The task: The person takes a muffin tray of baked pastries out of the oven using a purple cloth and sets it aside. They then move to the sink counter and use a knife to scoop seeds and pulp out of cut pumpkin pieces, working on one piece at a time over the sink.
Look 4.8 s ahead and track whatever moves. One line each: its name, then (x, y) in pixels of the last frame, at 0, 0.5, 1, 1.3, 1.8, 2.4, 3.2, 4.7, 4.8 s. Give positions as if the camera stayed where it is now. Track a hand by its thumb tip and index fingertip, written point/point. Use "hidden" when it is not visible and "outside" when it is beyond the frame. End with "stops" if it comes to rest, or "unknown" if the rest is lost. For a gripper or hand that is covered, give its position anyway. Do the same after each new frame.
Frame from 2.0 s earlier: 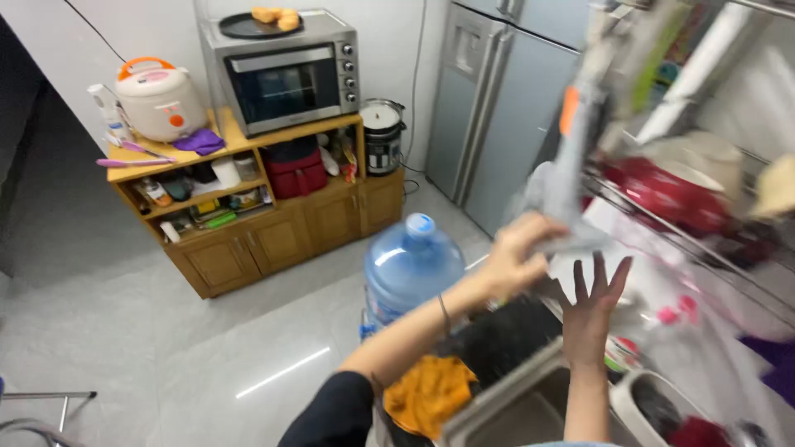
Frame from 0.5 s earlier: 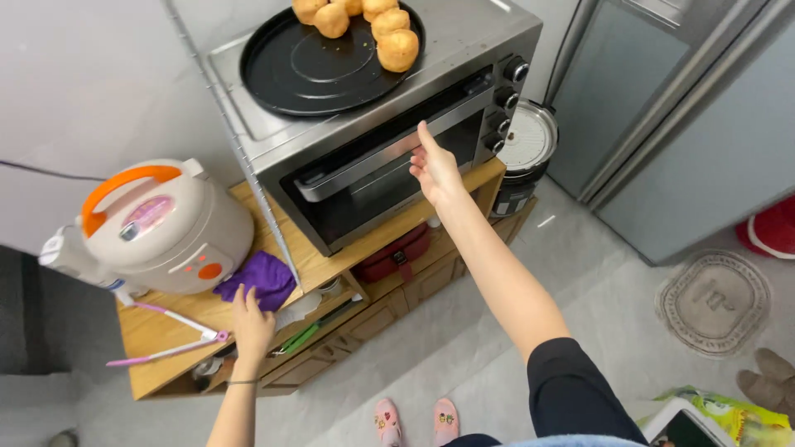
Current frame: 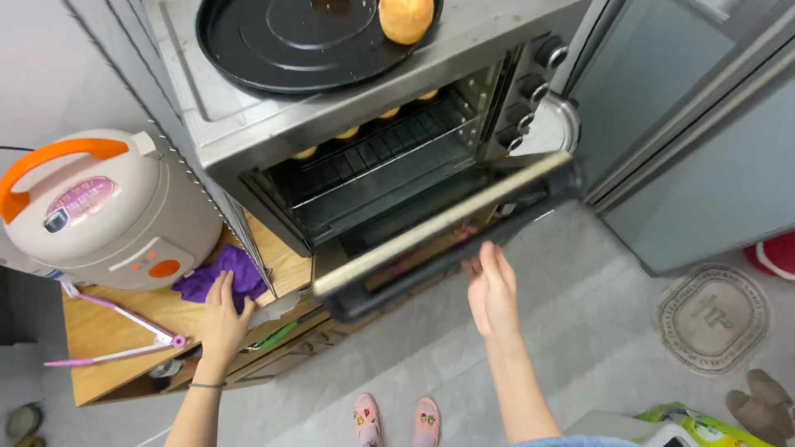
oven door with glass window: (429, 230) (451, 245) (447, 243) (447, 238) (429, 224) (440, 271) stops
purple cloth: (224, 276) (233, 272) (228, 275) (228, 275) (223, 275) (204, 316) (426, 267) (450, 224) (434, 205)
left hand: (249, 298)/(229, 272) (238, 291)/(228, 274) (233, 290)/(223, 273) (234, 291)/(224, 274) (236, 293)/(226, 276) (188, 339)/(183, 325) (410, 254)/(410, 242) (317, 346)/(315, 330) (327, 327)/(328, 311)
right hand: (490, 248)/(479, 239) (500, 285)/(486, 269) (496, 285)/(482, 269) (500, 277)/(481, 259) (480, 229)/(467, 222) (496, 320)/(479, 307) (447, 253)/(439, 242) (461, 184)/(472, 183) (456, 175)/(462, 175)

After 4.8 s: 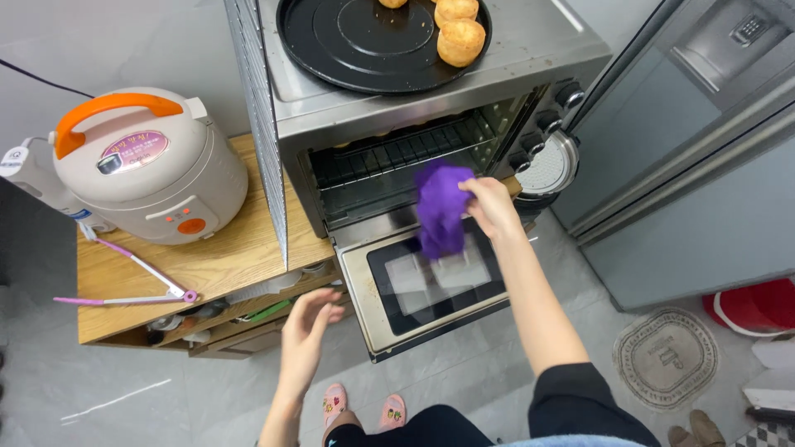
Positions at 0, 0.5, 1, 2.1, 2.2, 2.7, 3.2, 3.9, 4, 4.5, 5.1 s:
purple cloth: (442, 209) (406, 178) (405, 174) (431, 216) (438, 222) (452, 241) (449, 240) (448, 238) (448, 239) (451, 219) (434, 200)
muffin tray of baked pastries: (395, 132) hidden hidden (411, 160) (412, 159) (421, 169) (422, 169) (424, 166) (425, 167) (427, 154) (416, 143)
left hand: (326, 307)/(328, 292) (319, 321)/(324, 304) (265, 357)/(268, 340) (278, 371)/(282, 352) (278, 372)/(283, 354) (277, 376)/(283, 360) (277, 378)/(283, 360) (281, 373)/(285, 357) (281, 373)/(285, 358) (277, 371)/(281, 354) (271, 378)/(274, 361)
right hand: (462, 185)/(468, 186) (425, 148)/(421, 146) (422, 147)/(411, 142) (434, 220)/(436, 210) (435, 228)/(437, 217) (449, 248)/(451, 238) (448, 245)/(451, 235) (446, 244)/(448, 232) (447, 243)/(448, 232) (451, 219)/(454, 209) (443, 192)/(444, 185)

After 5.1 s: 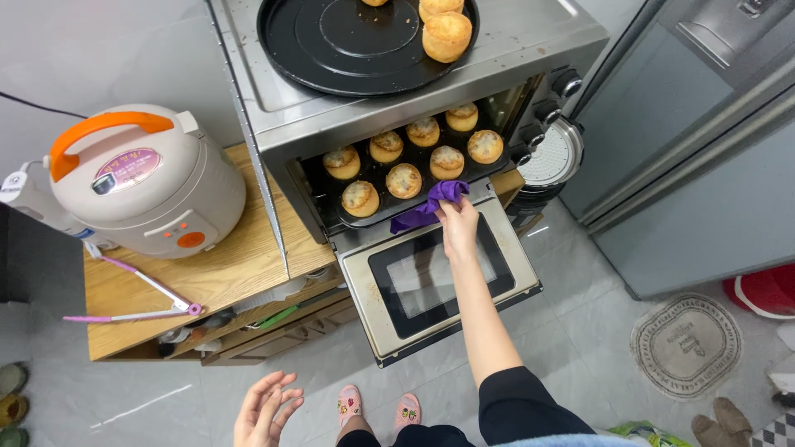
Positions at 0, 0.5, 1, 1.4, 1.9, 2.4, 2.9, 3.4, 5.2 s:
purple cloth: (432, 205) (422, 194) (417, 187) (412, 193) (420, 186) (432, 192) (469, 215) (538, 278) (691, 72)
muffin tray of baked pastries: (407, 151) (405, 144) (405, 140) (404, 145) (406, 139) (417, 143) (438, 167) (481, 221) (595, 89)
left hand: (275, 393)/(278, 376) (277, 391)/(281, 375) (266, 401)/(269, 383) (269, 397)/(273, 379) (263, 404)/(268, 387) (261, 404)/(265, 387) (266, 393)/(272, 377) (267, 373)/(276, 358) (371, 362)/(370, 342)
right hand: (441, 197)/(442, 189) (436, 172)/(436, 165) (428, 171)/(430, 166) (424, 176)/(422, 172) (429, 167)/(428, 166) (440, 182)/(444, 179) (470, 217)/(475, 208) (541, 278)/(541, 266) (693, 74)/(685, 67)

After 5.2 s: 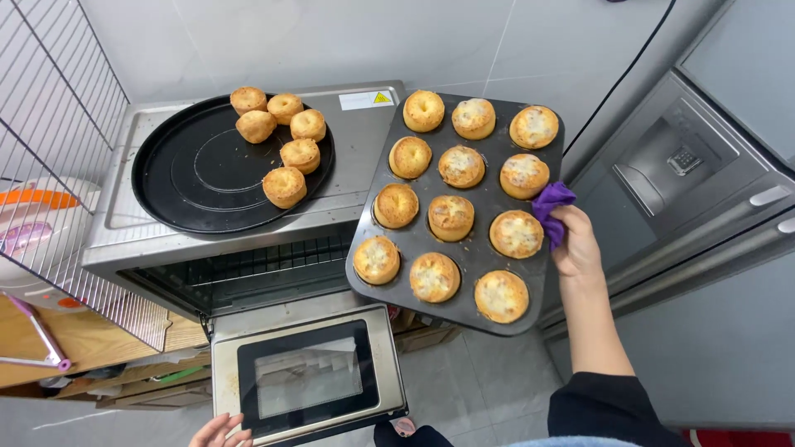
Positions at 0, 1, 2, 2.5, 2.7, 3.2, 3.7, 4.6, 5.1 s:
oven door with glass window: (307, 376) (307, 376) (307, 376) (307, 376) (307, 376) (307, 376) (307, 376) (305, 351) (231, 278)
purple cloth: (553, 209) outside (330, 278) (330, 262) (327, 257) (255, 315) (105, 301) (116, 318) (116, 318)
muffin tray of baked pastries: (456, 209) (386, 377) (298, 243) (305, 230) (304, 226) (256, 236) (256, 236) (256, 236) hidden
left hand: (216, 433)/(227, 409) (108, 413)/(130, 397) outside/(108, 432) outside/(105, 439) outside/(112, 437) outside/(126, 437) outside (100, 403)/(124, 388) (135, 390)/(155, 374)
right hand: (555, 211)/(547, 203) outside (333, 271)/(337, 268) (332, 241)/(334, 255) (330, 232)/(333, 247) (242, 317)/(242, 308) (88, 348)/(93, 328) (375, 396)/(344, 385) (337, 252)/(298, 246)

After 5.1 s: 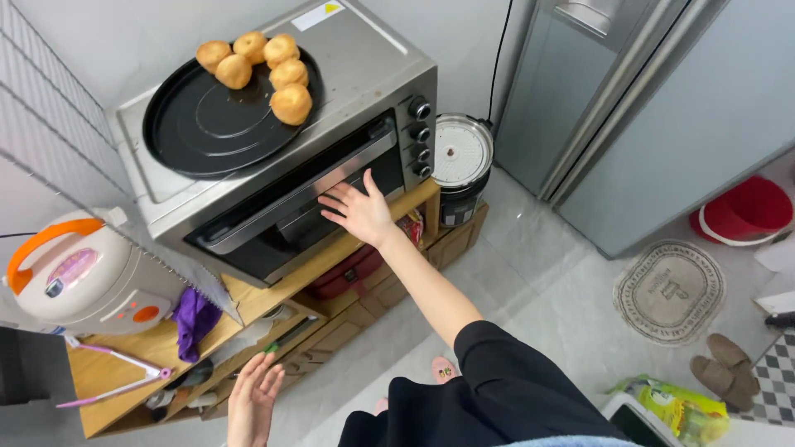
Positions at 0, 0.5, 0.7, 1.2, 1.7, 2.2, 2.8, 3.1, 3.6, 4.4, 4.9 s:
oven door with glass window: (304, 205) (344, 195) (344, 195) (344, 195) (344, 195) (344, 195) (344, 195) (344, 195) (344, 195) hidden hidden
black and silver oven timer knob: (422, 170) (424, 171) (424, 169) (435, 166) (443, 166) (443, 166) (443, 166) (443, 166) (443, 166) hidden hidden
black and silver oven temperature knob: (420, 108) (420, 108) (420, 108) (420, 108) (420, 99) (420, 104) (431, 108) (443, 104) (454, 105) hidden hidden
left hand: (255, 369)/(263, 354) (334, 294)/(340, 283) (355, 284)/(362, 274) (356, 293)/(362, 282) (355, 298)/(362, 287) (346, 308)/(354, 296) (319, 370)/(325, 357) (299, 414)/(304, 401) (308, 407)/(313, 391) outside outside
right hand: (373, 168)/(336, 181) (411, 178)/(428, 166) (411, 169)/(425, 168) (417, 162)/(435, 154) (421, 101)/(424, 89) (429, 108)/(434, 91) (441, 163)/(457, 153) (451, 116)/(456, 97) (461, 114)/(471, 101) outside outside

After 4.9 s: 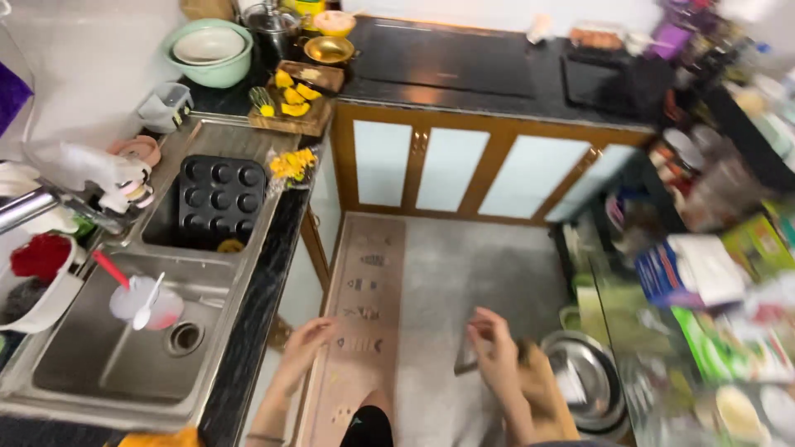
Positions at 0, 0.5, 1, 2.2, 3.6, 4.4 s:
large black-handled kitchen knife: hidden (294, 85) (294, 85) (273, 22) (271, 85) (279, 95)
cut pumpkin wedge: (294, 109) (294, 109) (286, 94) (278, 89) (252, 147) (254, 152)
left hand: (331, 326)/(336, 319) (272, 163)/(272, 163) (296, 96)/(289, 89) (264, 78)/(268, 78) (236, 136)/(236, 134) (241, 140)/(240, 141)
right hand: (475, 330)/(484, 312) (371, 128)/(371, 123) (316, 107)/(317, 98) (311, 51)/(310, 54) (298, 84)/(303, 80) (298, 91)/(304, 92)

